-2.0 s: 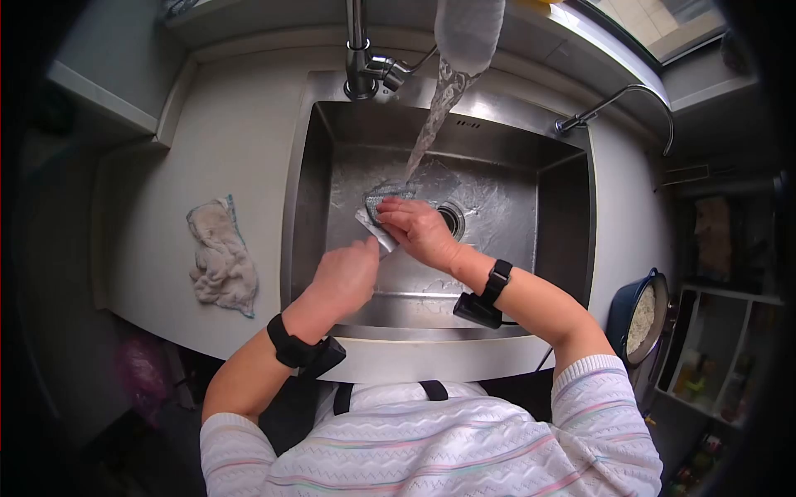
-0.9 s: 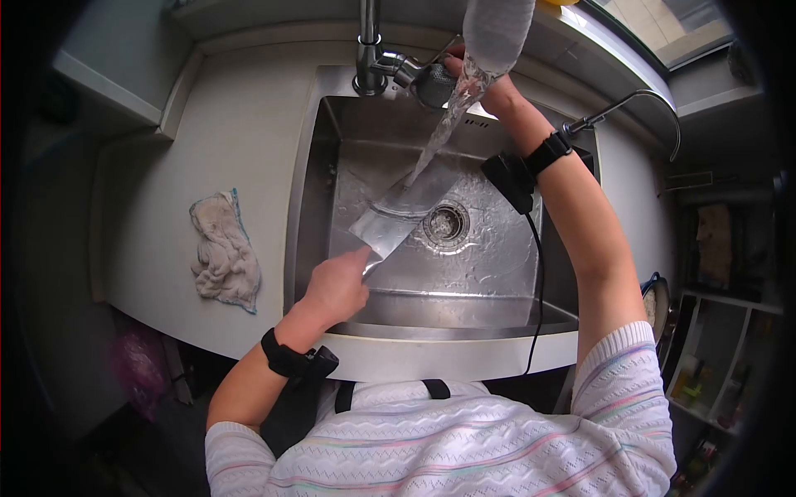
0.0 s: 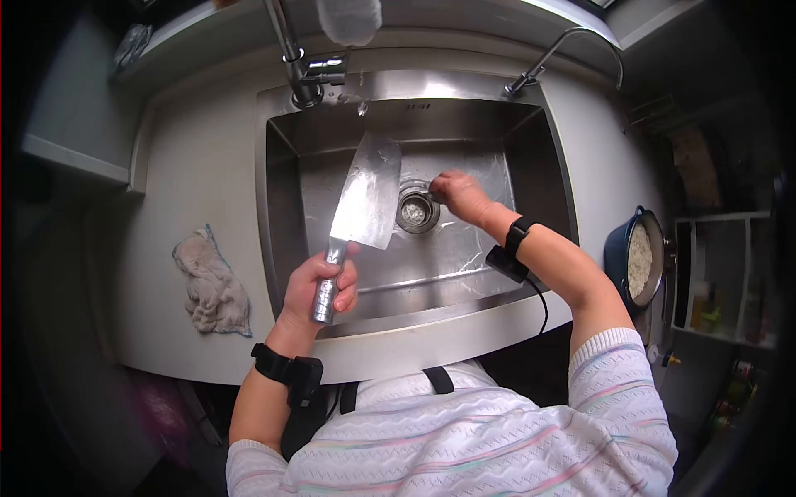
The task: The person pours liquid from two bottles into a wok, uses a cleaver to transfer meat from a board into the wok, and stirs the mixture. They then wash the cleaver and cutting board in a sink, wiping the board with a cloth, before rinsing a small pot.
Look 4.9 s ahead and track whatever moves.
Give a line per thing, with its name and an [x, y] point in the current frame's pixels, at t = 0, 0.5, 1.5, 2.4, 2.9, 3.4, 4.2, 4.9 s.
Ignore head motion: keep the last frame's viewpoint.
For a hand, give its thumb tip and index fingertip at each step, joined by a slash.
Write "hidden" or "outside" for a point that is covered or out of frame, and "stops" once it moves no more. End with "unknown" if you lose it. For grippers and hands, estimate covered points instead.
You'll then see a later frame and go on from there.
steel cleaver: [361, 209] [429, 194] [757, 195] [752, 186] hidden hidden hidden hidden
grey scouring pad: [437, 193] [499, 194] stops
black chopsticks: hidden [625, 355] [625, 355] [625, 355] [625, 355] [625, 355] [642, 377] [641, 412]
left hand: [330, 265]/[356, 251] [452, 265]/[458, 243] [558, 262]/[554, 257] unknown
right hand: [437, 194]/[434, 191] [452, 298]/[448, 263] [760, 247]/[764, 233] [770, 226]/[769, 212] [747, 174]/[750, 169] unknown

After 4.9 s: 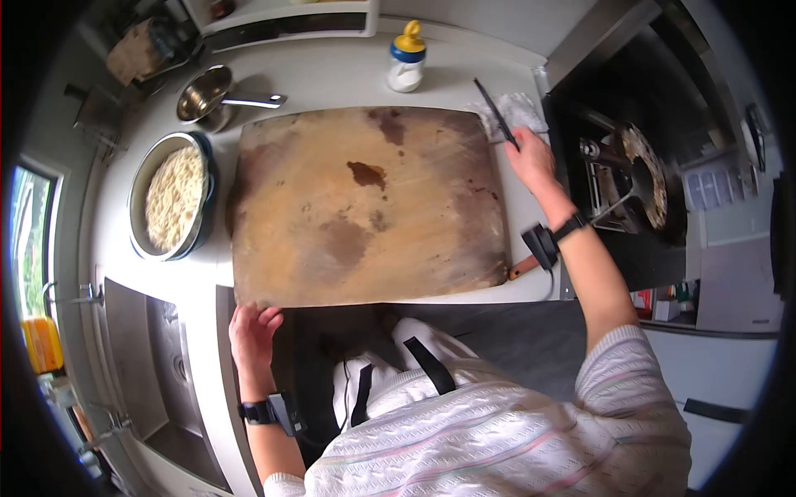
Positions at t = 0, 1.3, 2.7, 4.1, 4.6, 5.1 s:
grey scouring pad: [168, 312] [168, 312] [168, 312] hidden [161, 418] [167, 433]
wooden cutting board: [367, 205] [288, 334] [201, 396] stops
black chopsticks: [498, 116] [433, 223] hidden hidden hidden hidden
faucet spout with white filter: hidden hidden hidden hidden [100, 423] [78, 403]
left hand: [257, 302]/[259, 297] [241, 451]/[233, 425] [203, 455]/[199, 445] unknown
right hand: [504, 145]/[513, 134] [389, 304]/[385, 294] [134, 388]/[140, 385] unknown

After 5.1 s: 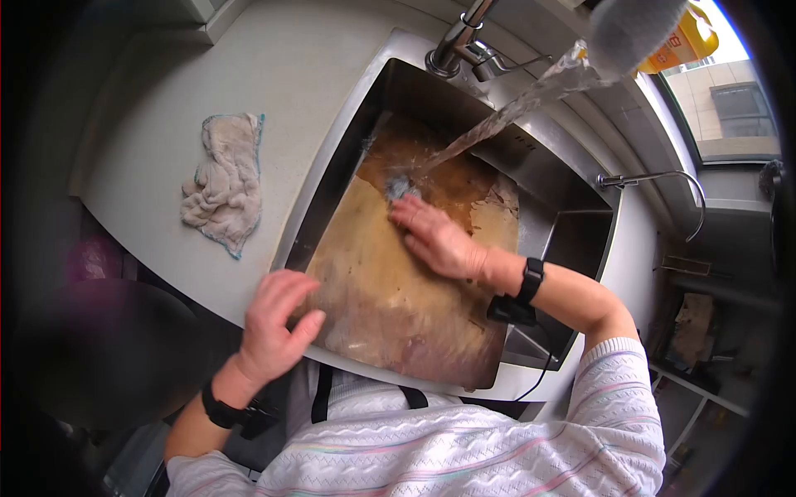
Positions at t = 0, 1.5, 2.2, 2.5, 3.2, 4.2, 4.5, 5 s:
grey scouring pad: [402, 190] [424, 203] [492, 257] [488, 171] [500, 207] [363, 220] [395, 176] [498, 198]
left hand: [317, 316]/[313, 287] [326, 307]/[329, 290] [324, 304]/[329, 289] [324, 304]/[330, 290] [322, 306]/[328, 294] stops
right hand: [412, 239]/[397, 213] [419, 243]/[411, 213] [486, 302]/[482, 272] [471, 183]/[479, 168] [484, 245]/[489, 219] [362, 275]/[348, 240] [408, 191]/[401, 171] [503, 201]/[502, 198]

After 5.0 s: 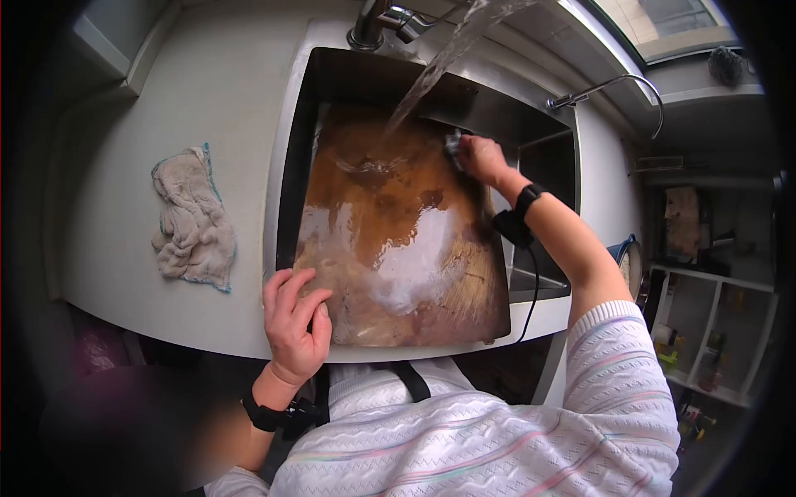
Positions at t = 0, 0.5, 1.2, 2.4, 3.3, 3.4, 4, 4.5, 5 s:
grey scouring pad: [455, 149] [469, 146] [365, 265] [472, 190] [360, 307] [408, 285] [501, 139] [573, 64] hidden
wooden cutting board: [400, 230] [407, 222] [404, 228] [412, 226] [402, 230] [409, 219] [423, 227] [426, 228] [419, 223]
left hand: [320, 311]/[325, 296] [318, 310]/[324, 294] [319, 308]/[324, 294] [317, 309]/[323, 294] [316, 309]/[309, 280] [320, 299]/[315, 270] [321, 315]/[319, 293] stops
right hand: [461, 151]/[459, 149] [473, 150]/[475, 145] [395, 276]/[383, 273] [490, 201]/[482, 194] [412, 316]/[384, 313] [452, 299]/[427, 299] [512, 137]/[503, 135] [586, 64]/[577, 51] unknown

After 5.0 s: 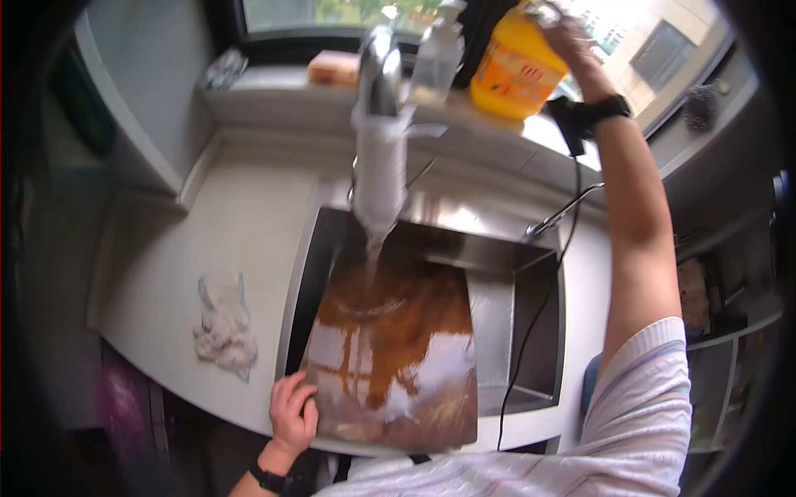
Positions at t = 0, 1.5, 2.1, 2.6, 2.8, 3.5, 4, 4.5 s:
wooden cutting board: [392, 352] [387, 383] [387, 376] [380, 442] [377, 454] [369, 445] [368, 445] [373, 427]
white cloth with blue trim: [225, 326] [404, 346] [473, 360] [481, 435] [477, 457] [452, 435] [452, 435] [456, 410]
left hand: [310, 403]/[312, 392] [406, 412]/[411, 390] [345, 421]/[350, 409] [328, 469]/[328, 448] [322, 484]/[325, 465] [321, 479]/[325, 464] [320, 480]/[323, 462] [319, 482]/[320, 457]
right hand: [535, 18]/[541, 4] [399, 342]/[385, 338] [461, 343]/[455, 353] [474, 412]/[466, 415] [471, 439]/[469, 441] [399, 482]/[398, 482] [405, 467]/[404, 467] [477, 420]/[471, 414]

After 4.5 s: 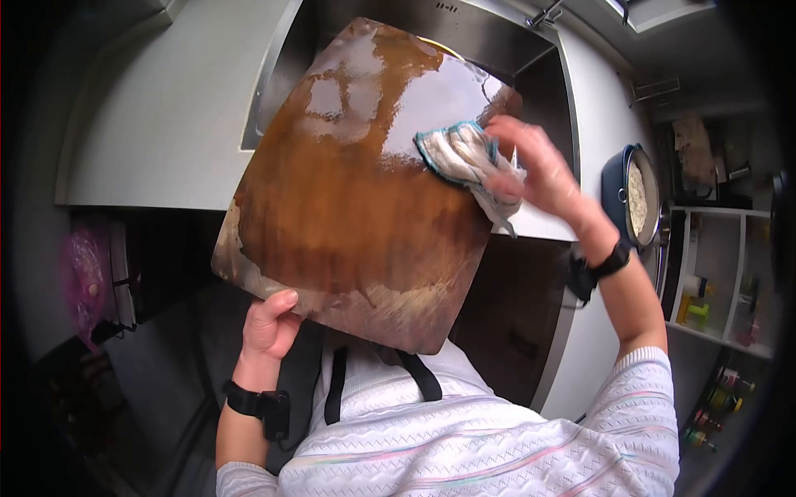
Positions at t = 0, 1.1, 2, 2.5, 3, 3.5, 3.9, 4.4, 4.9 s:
wooden cutting board: [361, 193] [368, 172] [361, 162] [346, 175] [364, 166] [388, 163] [398, 167] [462, 62] [389, 16]
white cloth with blue trim: [470, 164] [397, 73] [259, 213] [440, 29] [215, 76] stops
left hand: [289, 299]/[291, 263] [289, 302]/[286, 261] [289, 301]/[285, 259] [287, 301]/[284, 252] [289, 304]/[286, 258] [276, 308]/[283, 299] [196, 271]/[177, 266] [269, 5]/outside [226, 78]/[250, 37]
right hand: [503, 164]/[494, 146] [407, 87]/[405, 83] [275, 204]/[263, 204] [416, 1]/[416, 1] [472, 137]/[480, 158] [455, 239]/[436, 230] [471, 244]/[458, 223] [553, 151]/[522, 126] [648, 65]/[598, 15]

